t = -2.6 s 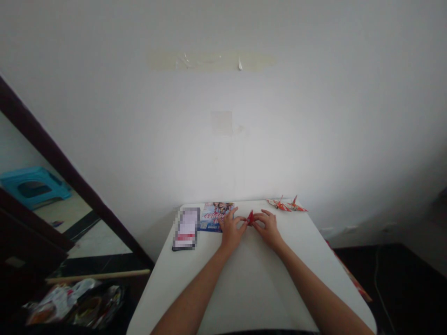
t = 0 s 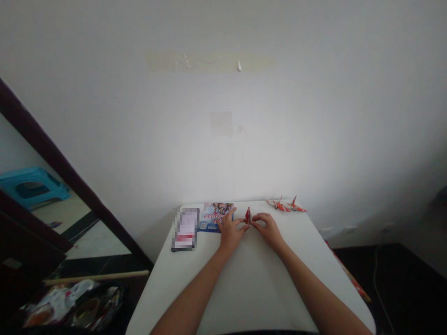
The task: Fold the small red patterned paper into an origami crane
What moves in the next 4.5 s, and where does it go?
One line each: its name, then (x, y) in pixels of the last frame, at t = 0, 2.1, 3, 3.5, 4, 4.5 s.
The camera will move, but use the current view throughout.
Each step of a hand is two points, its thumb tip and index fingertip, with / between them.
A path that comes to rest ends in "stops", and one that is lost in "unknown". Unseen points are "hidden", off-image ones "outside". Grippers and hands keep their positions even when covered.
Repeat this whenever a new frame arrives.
red patterned origami paper: (248, 217) (247, 225) stops

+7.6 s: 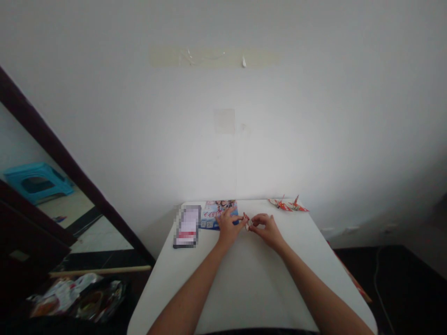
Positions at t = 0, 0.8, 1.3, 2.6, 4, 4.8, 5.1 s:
left hand: (244, 221)/(244, 221) (247, 226)/(245, 221) (247, 227)/(246, 222) (247, 231)/(247, 229) (247, 232)/(248, 229) (246, 228)/(245, 222) (246, 229)/(244, 222)

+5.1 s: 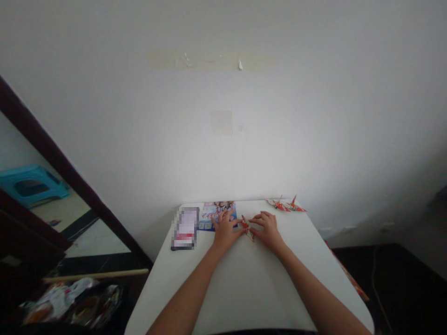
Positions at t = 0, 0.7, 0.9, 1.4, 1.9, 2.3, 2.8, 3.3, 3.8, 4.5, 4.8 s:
right hand: (251, 229)/(248, 222) (255, 224)/(252, 222) (252, 226)/(252, 226) (252, 227)/(249, 222) (252, 227)/(250, 224) (253, 228)/(251, 223) (253, 228)/(251, 226) (252, 228)/(251, 229) stops

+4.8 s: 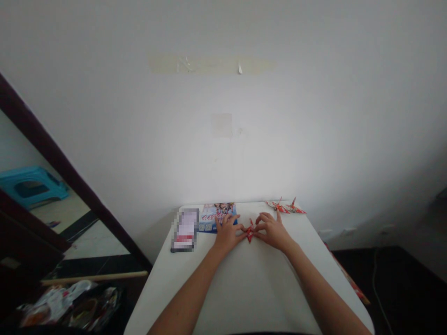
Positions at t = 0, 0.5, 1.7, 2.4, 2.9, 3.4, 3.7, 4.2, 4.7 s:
right hand: (253, 233)/(252, 234) (256, 228)/(252, 228) (253, 227)/(252, 229) (252, 227)/(252, 229) (252, 227)/(254, 228) (252, 227)/(255, 225) (253, 227)/(256, 224) (253, 227)/(252, 223) (253, 226)/(252, 222)

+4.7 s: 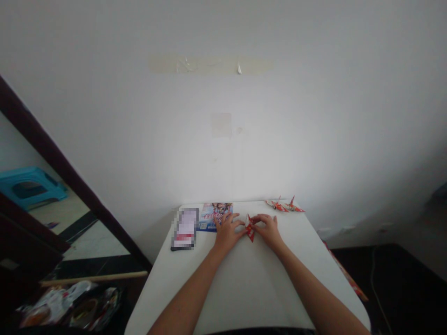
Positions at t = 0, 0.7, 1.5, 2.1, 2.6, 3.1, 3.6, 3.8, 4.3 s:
red patterned origami paper: (250, 230) (259, 219) (248, 223) (249, 222) (249, 223) stops
right hand: (253, 225)/(251, 221) (262, 214)/(260, 214) (251, 222)/(249, 221) (251, 223)/(250, 223) (252, 222)/(250, 222) (253, 223)/(252, 224) stops

